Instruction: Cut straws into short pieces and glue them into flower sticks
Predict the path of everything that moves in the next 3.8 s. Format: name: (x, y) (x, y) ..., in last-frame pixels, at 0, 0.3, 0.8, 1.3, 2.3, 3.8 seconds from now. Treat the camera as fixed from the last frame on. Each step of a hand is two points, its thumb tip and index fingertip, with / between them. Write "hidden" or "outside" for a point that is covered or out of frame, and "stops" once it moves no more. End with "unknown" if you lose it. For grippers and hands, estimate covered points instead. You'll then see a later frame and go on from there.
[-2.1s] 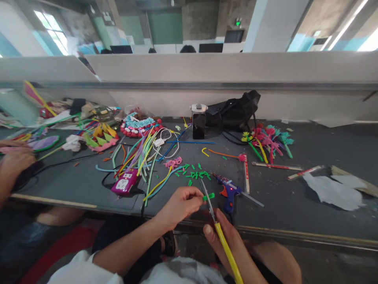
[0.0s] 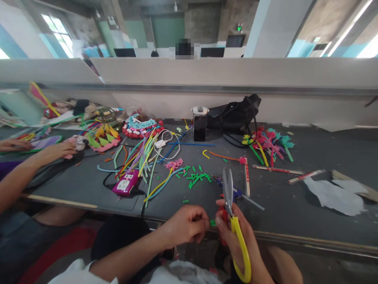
scissors with yellow and red handles: (233, 220) (231, 217) (215, 230) (215, 229) (227, 218) (234, 212)
bunch of green pipe cleaners: (212, 223) (203, 196) (206, 196) (207, 197) (207, 209) (211, 212)
left hand: (215, 224)/(207, 229) (202, 199)/(197, 204) (204, 199)/(199, 205) (203, 200)/(199, 205) (209, 209)/(204, 213) (211, 211)/(206, 215)
right hand: (216, 216)/(218, 204) (217, 215)/(216, 203) (203, 228)/(199, 219) (204, 229)/(201, 222) (212, 217)/(215, 207) (218, 208)/(221, 198)

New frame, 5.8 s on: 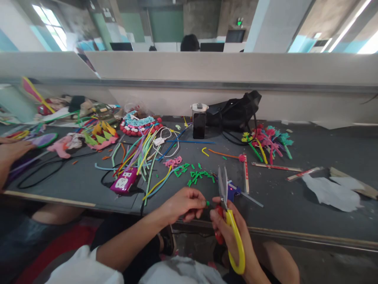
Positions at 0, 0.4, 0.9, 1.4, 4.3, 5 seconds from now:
scissors with yellow and red handles: (227, 213) (230, 213) (233, 209) (215, 227) hidden hidden
bunch of green pipe cleaners: (208, 204) (209, 214) (210, 209) (207, 192) hidden hidden
left hand: (209, 203)/(204, 208) (210, 209)/(204, 214) (209, 210)/(206, 214) (202, 196)/(201, 199) (182, 117)/(179, 115) (186, 132)/(185, 133)
right hand: (212, 210)/(214, 203) (214, 210)/(217, 199) (216, 206)/(219, 196) (203, 224)/(201, 218) unknown

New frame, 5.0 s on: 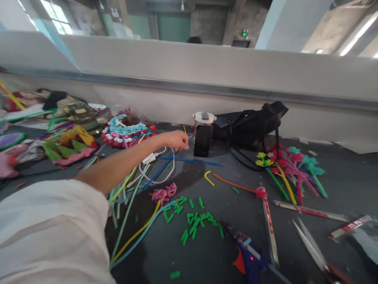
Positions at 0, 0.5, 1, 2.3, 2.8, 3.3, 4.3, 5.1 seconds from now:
scissors with yellow and red handles: hidden (330, 283) outside hidden (332, 283) (330, 281) (325, 280) (320, 265)
pile of short green pieces: (194, 219) (194, 219) (203, 223) (210, 222) (210, 217) (210, 225) (189, 234) (189, 234)
blue pipe cleaners: (188, 161) (188, 161) (188, 161) (188, 161) (188, 161) (188, 161) (189, 153) (133, 222)
left hand: (187, 150)/(185, 150) (178, 221)/(182, 201) (214, 255)/(200, 211) (219, 237)/(215, 203) (211, 217)/(213, 211) (210, 225)/(214, 218) (184, 157)/(181, 150) (127, 255)/(133, 246)

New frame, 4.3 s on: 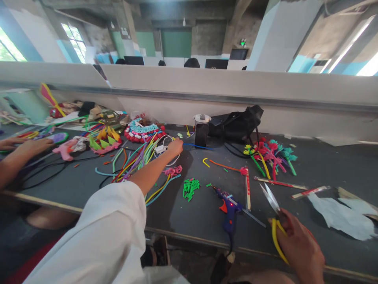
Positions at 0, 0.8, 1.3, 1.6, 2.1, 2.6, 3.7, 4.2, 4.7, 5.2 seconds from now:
blue pipe cleaners: (190, 145) (155, 175) (213, 231) (210, 236) (213, 236) (242, 240) (183, 257) (175, 275) outside outside
left hand: (187, 147)/(185, 143) (159, 180)/(161, 180) (208, 235)/(204, 241) (198, 248)/(193, 257) (196, 254)/(186, 265) (148, 249)/(148, 255) (179, 260)/(175, 271) (172, 273)/(168, 283) (178, 265)/(182, 269) (187, 236)/(188, 247)
right hand: (274, 218)/(281, 212) (274, 213)/(277, 205) (242, 227)/(235, 209) (234, 220)/(228, 218) (225, 225)/(220, 222) (273, 222)/(265, 221) (229, 214)/(223, 216) (232, 210)/(225, 208) (209, 231)/(205, 230) (201, 237)/(201, 218)

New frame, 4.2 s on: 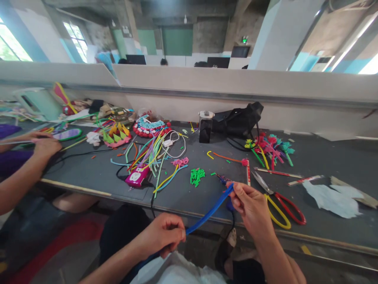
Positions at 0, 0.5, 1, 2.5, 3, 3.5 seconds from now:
blue pipe cleaners: (190, 230) (179, 239) (172, 236) (177, 237) (176, 238) (178, 234)
left hand: (186, 234)/(182, 242) (192, 225)/(194, 231) (198, 204)/(198, 214) (205, 214)/(205, 224) (204, 213)/(203, 222) (202, 205)/(203, 214)
right hand: (234, 185)/(229, 186) (215, 202)/(212, 204) (209, 206)/(208, 194) unknown

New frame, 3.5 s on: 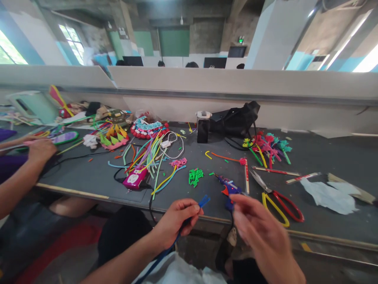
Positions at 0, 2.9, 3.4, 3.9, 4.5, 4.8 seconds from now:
blue pipe cleaners: (175, 237) (194, 254) (182, 240) (182, 262) outside outside
yellow pipe cleaners: hidden (154, 146) (187, 183) (193, 241) outside outside
left hand: (200, 206)/(201, 215) (150, 153)/(147, 149) (170, 204)/(173, 207) (187, 251)/(189, 253) outside outside
right hand: (229, 215)/(229, 200) (240, 221)/(234, 222) (218, 205)/(212, 205) (219, 211)/(213, 208) outside outside

